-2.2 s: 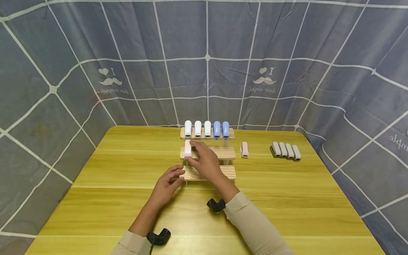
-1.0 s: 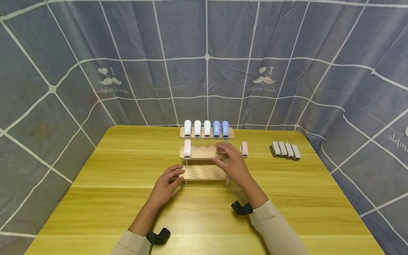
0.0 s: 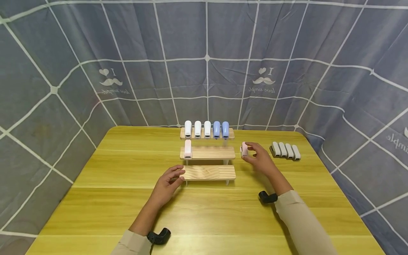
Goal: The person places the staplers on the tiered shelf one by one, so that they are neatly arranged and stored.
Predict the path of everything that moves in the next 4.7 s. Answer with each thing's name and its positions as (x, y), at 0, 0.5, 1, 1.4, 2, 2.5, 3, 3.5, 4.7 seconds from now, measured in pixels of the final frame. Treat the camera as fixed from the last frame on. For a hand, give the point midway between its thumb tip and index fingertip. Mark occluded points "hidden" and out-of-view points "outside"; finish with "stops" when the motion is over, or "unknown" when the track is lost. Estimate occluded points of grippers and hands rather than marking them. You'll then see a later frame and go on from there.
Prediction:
pink stapler: (244, 149) (244, 149) (244, 149) (244, 149) (244, 150) (244, 150) (244, 149) (244, 150) (220, 152)
right hand: (242, 150) (242, 149) (242, 148) (242, 148) (241, 149) (241, 149) (243, 148) (242, 149) (218, 150)

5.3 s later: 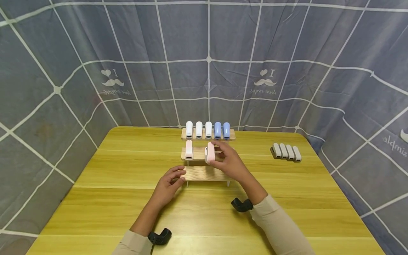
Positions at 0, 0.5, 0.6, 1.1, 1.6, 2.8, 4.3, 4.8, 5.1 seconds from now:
pink stapler: (210, 152) (203, 152) (203, 152) (200, 153) (199, 152) (198, 150) stops
right hand: (207, 152) (199, 151) (199, 151) (196, 152) (196, 151) (195, 150) (195, 150) (196, 151) (201, 152)

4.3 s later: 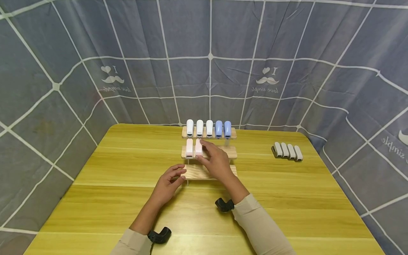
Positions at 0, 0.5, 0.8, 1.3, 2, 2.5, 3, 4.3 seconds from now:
right hand: (195, 149) (196, 150) (202, 151) (239, 151) (287, 151) (295, 154) (293, 155) (291, 151)

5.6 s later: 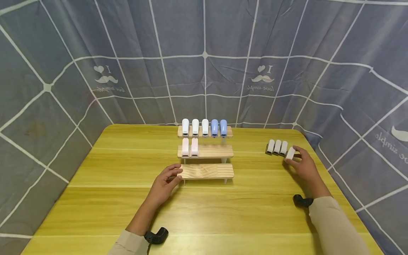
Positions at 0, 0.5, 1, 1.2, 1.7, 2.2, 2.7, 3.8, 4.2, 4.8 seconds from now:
light gray stapler: (290, 154) (282, 150) (268, 148) (261, 147) (245, 147) (228, 150) (211, 151) (204, 148) stops
right hand: (289, 152) (280, 150) (266, 147) (260, 146) (242, 147) (224, 149) (207, 150) (202, 150) stops

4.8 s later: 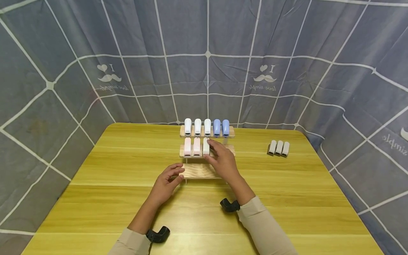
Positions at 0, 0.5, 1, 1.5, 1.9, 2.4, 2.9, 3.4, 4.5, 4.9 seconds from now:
right hand: (203, 149) (209, 150) (237, 151) (271, 150) (284, 146) (284, 146) (284, 147) (284, 147) (284, 151) (280, 150)

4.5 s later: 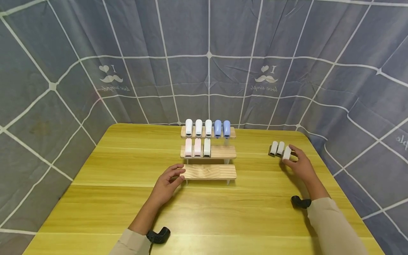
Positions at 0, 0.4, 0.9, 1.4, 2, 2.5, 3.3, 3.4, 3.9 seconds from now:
light gray stapler: (286, 154) (282, 153) (270, 149) (255, 150) (238, 151) (225, 150) (217, 149) stops
right hand: (285, 152) (281, 151) (269, 149) (254, 149) (236, 149) (221, 149) (214, 150) stops

